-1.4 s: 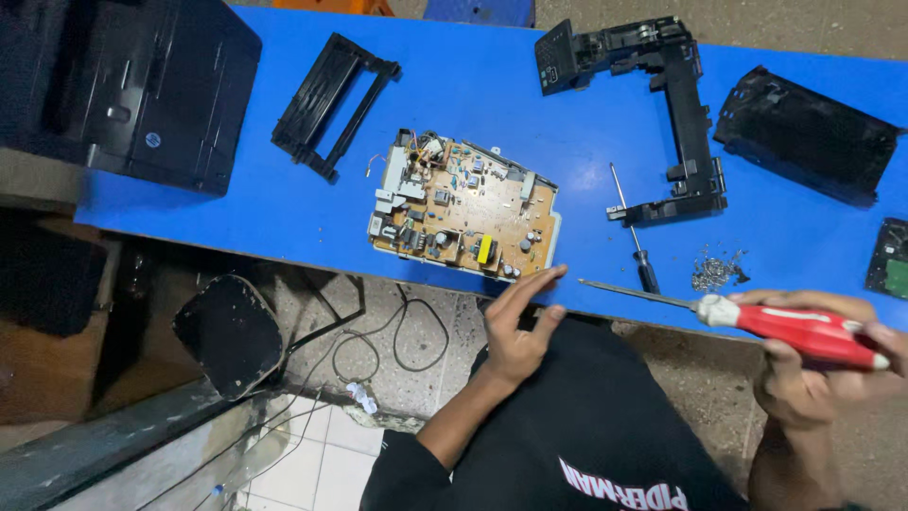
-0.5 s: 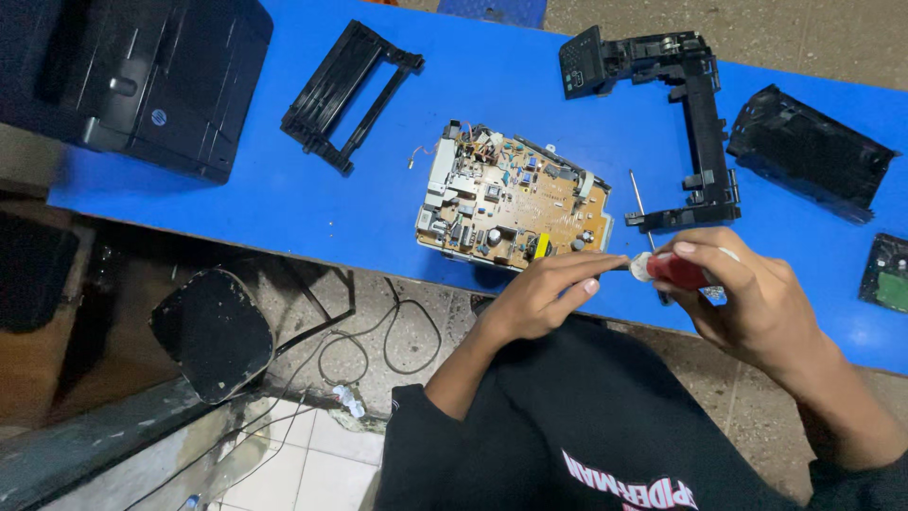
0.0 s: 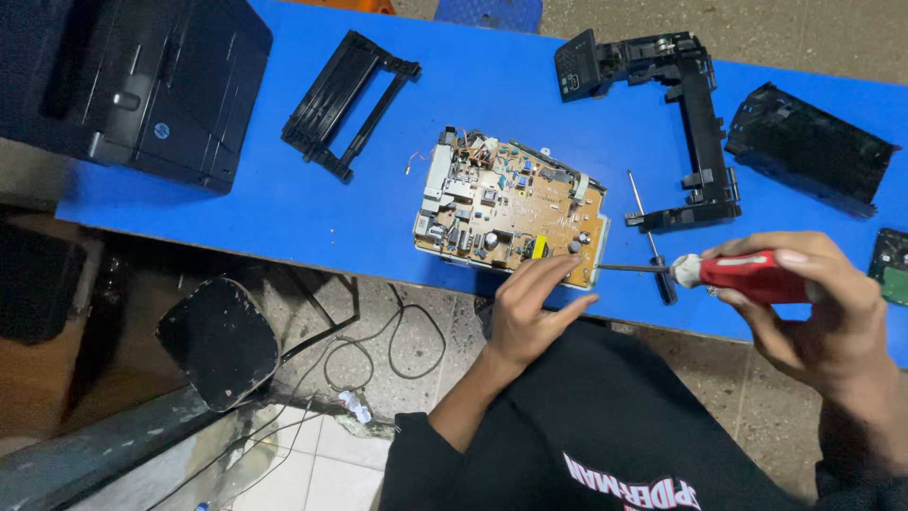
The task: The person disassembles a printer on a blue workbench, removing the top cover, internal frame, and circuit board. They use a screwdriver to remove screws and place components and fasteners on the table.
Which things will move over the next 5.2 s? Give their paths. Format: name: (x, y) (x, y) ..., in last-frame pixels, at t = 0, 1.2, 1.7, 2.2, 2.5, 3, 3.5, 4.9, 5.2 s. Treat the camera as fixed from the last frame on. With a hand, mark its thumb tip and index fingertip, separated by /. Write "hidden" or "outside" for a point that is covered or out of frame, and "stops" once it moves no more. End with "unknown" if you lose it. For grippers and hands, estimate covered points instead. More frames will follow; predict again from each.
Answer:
red-handled screwdriver: (724, 271) (792, 285) (793, 300) (721, 284) (673, 264) (658, 266) (636, 275) (647, 275) (637, 280)
left hand: (591, 297)/(575, 259) (580, 276)/(587, 265) (592, 283)/(600, 270) (597, 308)/(624, 258) (599, 298)/(624, 260) (608, 295)/(607, 265) (619, 298)/(617, 271) (614, 293)/(628, 255) (611, 289)/(629, 251)
right hand: (717, 293)/(778, 250) (828, 307)/(823, 281) (822, 320)/(823, 297) (696, 302)/(773, 267) (646, 276)/(690, 232) (632, 277)/(672, 230) (640, 295)/(673, 270) (673, 299)/(702, 271) (668, 303)/(663, 281)

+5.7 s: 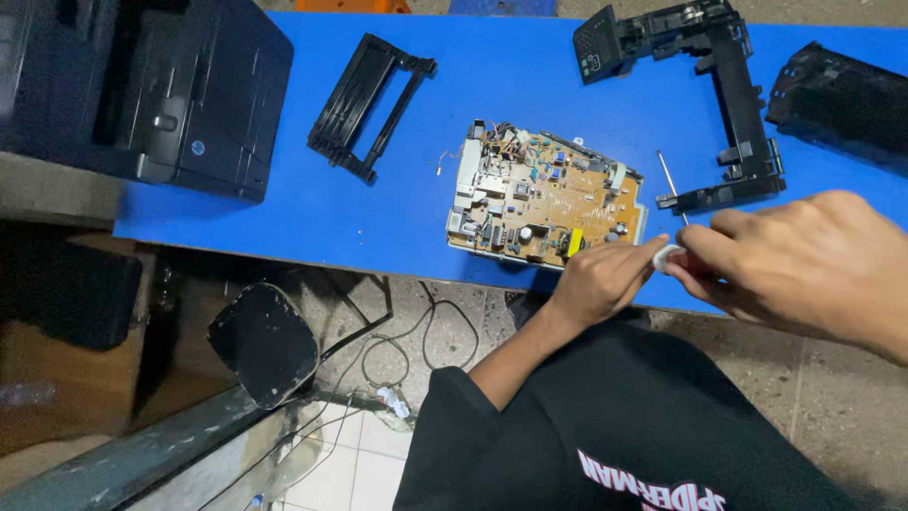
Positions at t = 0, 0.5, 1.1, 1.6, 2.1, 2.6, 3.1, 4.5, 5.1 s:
red-handled screwdriver: (670, 258) (679, 268) (720, 265) outside outside outside outside outside outside
left hand: (649, 267)/(659, 237) (614, 291)/(608, 254) (608, 294)/(603, 257) (738, 298)/(735, 281) (724, 297)/(744, 265) (731, 312)/(746, 280) (705, 296)/(713, 257) (708, 286)/(718, 266) (721, 264)/(715, 257)
right hand: (695, 279)/(721, 250) (721, 301)/(696, 274) (743, 302)/(741, 279) outside outside outside outside outside outside

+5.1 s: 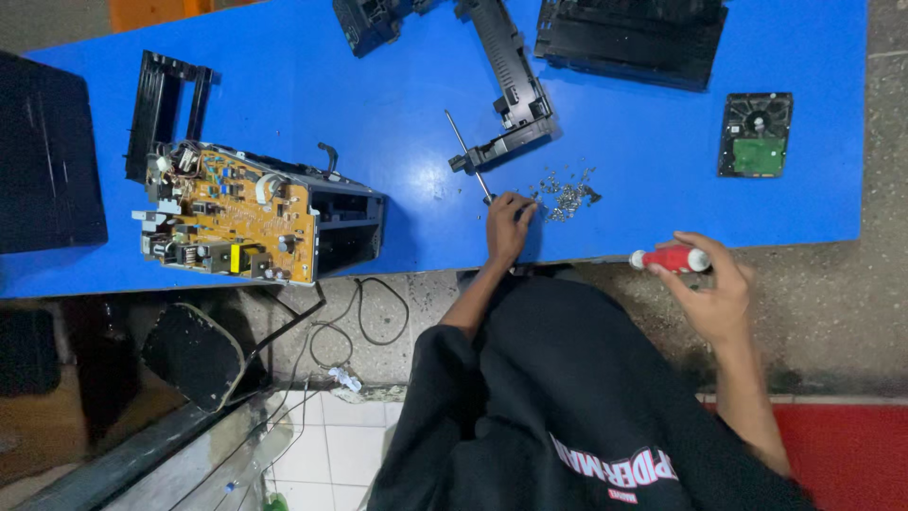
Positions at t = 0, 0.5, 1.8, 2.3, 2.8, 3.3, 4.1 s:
red-handled screwdriver: (667, 260) (638, 221) outside (28, 245) (53, 248) (34, 252) (52, 249)
left hand: (536, 208)/(532, 202) (480, 231)/(491, 219) (28, 245)/(142, 211) (50, 272)/(156, 240) (94, 279)/(154, 243) (170, 265)/(150, 243) (178, 273)/(153, 254)
right hand: (657, 268)/(684, 236) (662, 235)/(710, 205) (37, 223)/outside (81, 260)/outside (96, 264)/(3, 228) (38, 276)/(47, 238) (62, 283)/(84, 247)

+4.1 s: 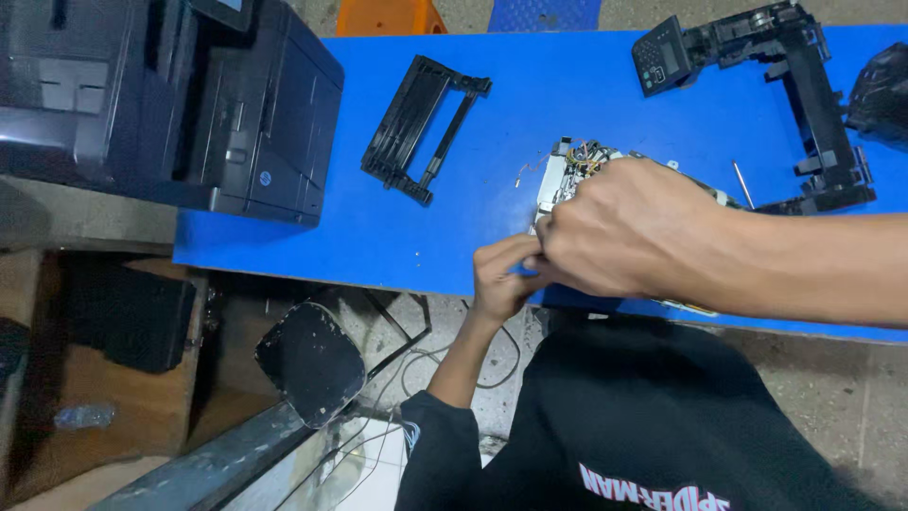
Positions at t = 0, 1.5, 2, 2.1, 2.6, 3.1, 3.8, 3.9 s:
red-handled screwdriver: (543, 227) hidden hidden hidden outside outside outside outside
left hand: (551, 275)/(545, 250) (525, 242)/(531, 244) (521, 249)/(515, 237) (524, 254)/(507, 238) (881, 323)/(877, 297) (801, 328)/(821, 279) (797, 309)/(812, 279) (801, 304)/(817, 276)
right hand: (552, 267)/(591, 233) (567, 256)/(562, 240) unknown

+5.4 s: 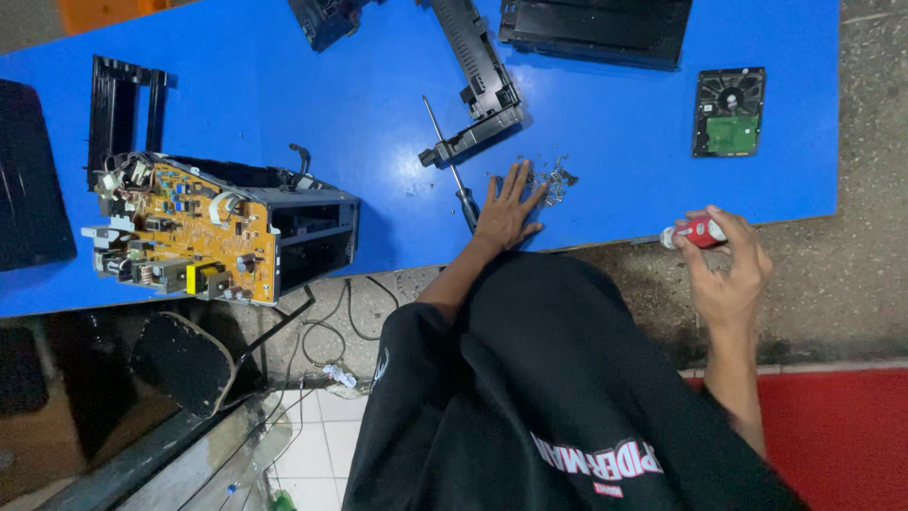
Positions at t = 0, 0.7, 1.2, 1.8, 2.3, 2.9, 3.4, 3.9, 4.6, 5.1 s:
red-handled screwdriver: (694, 233) (683, 229) (676, 226) (662, 229) (663, 231) (669, 234) (655, 241) (656, 244) (565, 254) (367, 367)
small metal screw: hidden hidden hidden hidden hidden hidden hidden hidden (445, 220) (269, 319)
left hand: (540, 228)/(545, 183) (529, 221)/(528, 177) (512, 213)/(500, 169) (521, 204)/(515, 167) (519, 191)/(515, 173) (518, 174)/(513, 174) (523, 174)/(524, 172) (527, 176)/(521, 173) (438, 228)/(445, 218) (263, 318)/(268, 314)
right hand: (677, 235)/(709, 210) (669, 232)/(694, 200) (662, 231)/(687, 198) (650, 236)/(669, 202) (647, 239)/(667, 206) (652, 240)/(677, 207) (640, 248)/(659, 216) (640, 251)/(663, 219) (593, 270)/(637, 242) (387, 392)/(428, 369)

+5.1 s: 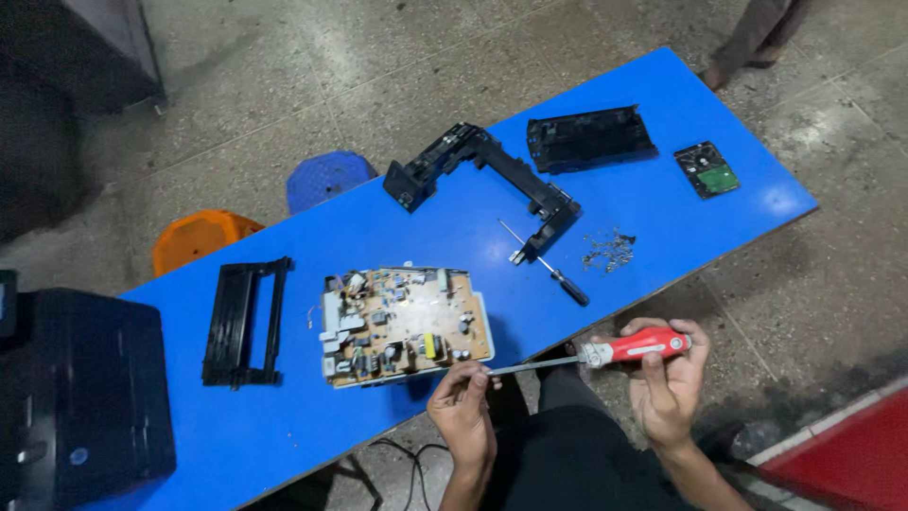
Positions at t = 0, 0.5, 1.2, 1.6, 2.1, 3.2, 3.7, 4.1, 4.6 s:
red-handled screwdriver: (617, 351) (540, 382) (478, 357) (457, 319) (335, 291) (344, 308) (328, 308) (324, 294) (349, 287)
small metal screw: (485, 373) (407, 431) hidden hidden hidden hidden hidden hidden hidden
left hand: (481, 373)/(482, 371) (398, 433)/(399, 424) (303, 417)/(288, 365) (248, 375)/(225, 349) (258, 377)/(249, 362) (306, 369)/(304, 352) (275, 376)/(323, 336) (266, 355)/(326, 317) (269, 347)/(309, 332)
right hand: (650, 355)/(674, 322) (540, 392)/(600, 347) (459, 358)/(530, 336) (447, 322)/(467, 297) (351, 310)/(331, 266) (338, 305)/(327, 253) (351, 326)/(308, 279) (340, 313)/(292, 268) (363, 308)/(327, 266)

